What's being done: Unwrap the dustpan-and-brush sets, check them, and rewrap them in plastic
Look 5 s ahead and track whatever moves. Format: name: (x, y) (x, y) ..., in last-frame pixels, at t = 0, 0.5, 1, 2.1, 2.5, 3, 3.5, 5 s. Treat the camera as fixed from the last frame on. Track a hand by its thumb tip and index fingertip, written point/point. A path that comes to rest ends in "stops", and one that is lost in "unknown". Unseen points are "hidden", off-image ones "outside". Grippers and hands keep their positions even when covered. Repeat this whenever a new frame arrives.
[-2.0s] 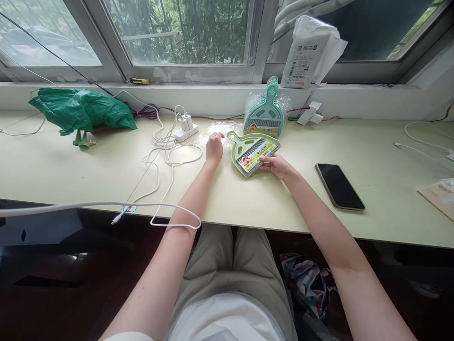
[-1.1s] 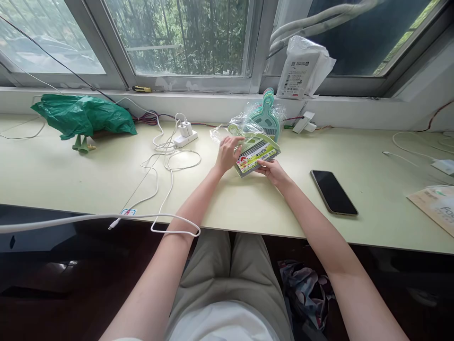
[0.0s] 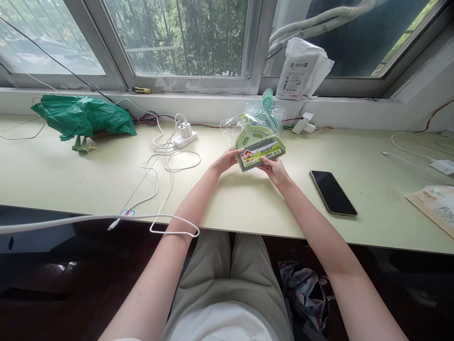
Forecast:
green dustpan-and-brush set: (258, 148) (261, 144) (266, 141) stops
clear plastic wrapper: (239, 128) (245, 131) (257, 132) (261, 134) (262, 135) stops
left hand: (245, 150)/(249, 149) (252, 154)/(256, 152) (257, 155)/(260, 155) (255, 153)/(261, 152) (251, 148)/(258, 150) (258, 156)/(263, 154) (248, 145)/(255, 147) (250, 155)/(252, 151)

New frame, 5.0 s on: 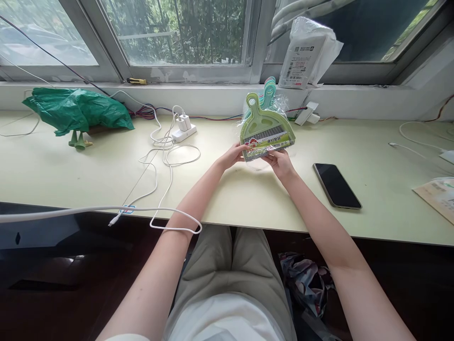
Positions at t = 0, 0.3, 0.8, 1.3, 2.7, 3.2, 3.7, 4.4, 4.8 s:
green dustpan-and-brush set: (266, 132) (265, 133) (265, 133) (263, 132) (244, 134) (247, 137) (251, 140) (253, 139) (254, 138)
clear plastic wrapper: (265, 129) (264, 130) (264, 130) (263, 130) (245, 136) (247, 137) (251, 140) (253, 139) (254, 138)
left hand: (251, 148)/(253, 144) (252, 148)/(255, 144) (252, 148)/(255, 143) (250, 148)/(253, 144) (231, 142)/(234, 140) (235, 145)/(239, 146) (241, 155)/(244, 148) (243, 159)/(246, 150) (244, 159)/(247, 147)

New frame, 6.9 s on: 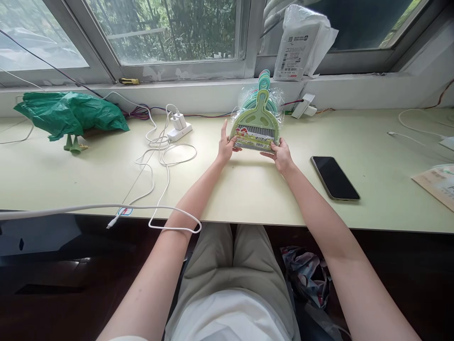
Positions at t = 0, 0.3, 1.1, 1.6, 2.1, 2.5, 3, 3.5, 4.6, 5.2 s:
green dustpan-and-brush set: (256, 127) (255, 128) (253, 131) (253, 132) (252, 135) (250, 134) (229, 131) (209, 112) (214, 100) (216, 98)
clear plastic wrapper: (256, 127) (255, 128) (253, 131) (253, 132) (252, 135) (250, 134) (231, 130) (209, 112) (214, 100) (216, 98)
left hand: (241, 136)/(231, 124) (237, 137)/(238, 134) (246, 144)/(239, 139) (246, 147)/(241, 141) (243, 147)/(241, 141) (235, 146)/(237, 141) (213, 138)/(213, 138) (195, 126)/(197, 121) (205, 111)/(199, 105) (241, 116)/(238, 119)
right hand: (268, 141)/(272, 139) (269, 141)/(271, 139) (267, 141)/(269, 139) (265, 145)/(269, 141) (267, 145)/(269, 143) (265, 145)/(268, 142) (252, 152)/(255, 141) (249, 155)/(244, 154) (254, 148)/(248, 151) (254, 149)/(249, 151)

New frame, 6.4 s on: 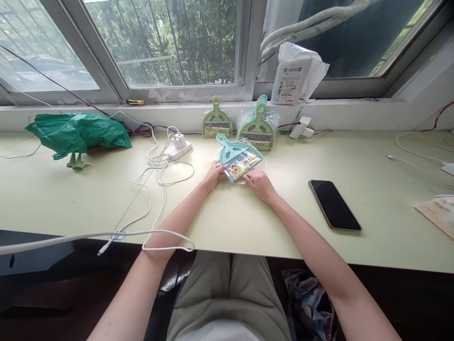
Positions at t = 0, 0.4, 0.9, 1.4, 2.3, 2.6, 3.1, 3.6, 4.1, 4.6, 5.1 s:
light blue dustpan: (238, 158) (243, 161) (244, 168) (242, 169) (233, 186) (243, 176) (247, 170) (249, 166) (235, 165) (233, 166) (234, 169)
light blue hand brush: (236, 155) (240, 157) (239, 165) (238, 167) (229, 184) (239, 173) (242, 167) (244, 163) (229, 165) (228, 167) (230, 169)
colorful paper label: (243, 167) (248, 170) (249, 174) (248, 176) (243, 186) (250, 179) (252, 173) (255, 171) (248, 189) (251, 203) (285, 174)
clear plastic wrapper: (238, 159) (243, 163) (242, 171) (236, 166) (215, 181) (204, 177) (157, 152) (153, 166) stops
left hand: (229, 166)/(225, 161) (229, 174)/(233, 165) (226, 159)/(229, 167) (217, 154)/(220, 160) (222, 166)/(220, 167) (199, 157)/(199, 156) (152, 166)/(131, 158) (224, 157)/(230, 156) (217, 157)/(221, 158) (216, 155)/(220, 161) (218, 156)/(222, 161)
right hand: (244, 175)/(243, 182) (254, 165)/(254, 167) (254, 166)/(256, 166) (252, 167)/(254, 166) (245, 178)/(245, 173) (256, 172)/(255, 168) (259, 168)/(259, 165) (261, 167)/(261, 164) (245, 178)/(249, 183) (252, 193)/(255, 187) (295, 174)/(292, 173)

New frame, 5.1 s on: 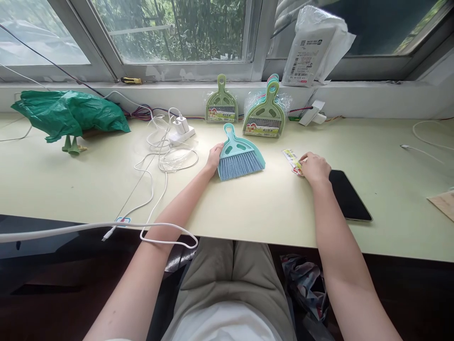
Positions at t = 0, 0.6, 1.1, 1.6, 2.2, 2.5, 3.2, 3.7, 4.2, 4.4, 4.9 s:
light blue dustpan: (240, 155) (247, 167) (254, 169) (235, 171) (230, 168) (230, 168) (231, 169) (242, 165) (267, 177) stops
light blue hand brush: (236, 155) (247, 164) (254, 165) (280, 161) (276, 170) (276, 170) (275, 179) (275, 168) (266, 175) stops
colorful paper label: (294, 162) (306, 162) stops
left hand: (223, 142)/(227, 148) (241, 149)/(241, 157) (246, 151)/(252, 154) (225, 152)/(227, 156) (208, 137)/(213, 146) (202, 137)/(209, 145) (225, 152)/(223, 154) (224, 157)/(223, 160) (249, 174)/(249, 177) (248, 174)/(252, 164) (243, 169)/(247, 168)
right hand: (303, 162)/(300, 162) (259, 159)/(257, 157) (259, 156)/(261, 162) (287, 151)/(284, 156) (291, 151)/(285, 153) (307, 147)/(299, 147) (269, 168)/(274, 169) (275, 157)/(278, 157) (259, 166)/(261, 165) (257, 168)/(257, 167) (256, 168)/(256, 168)

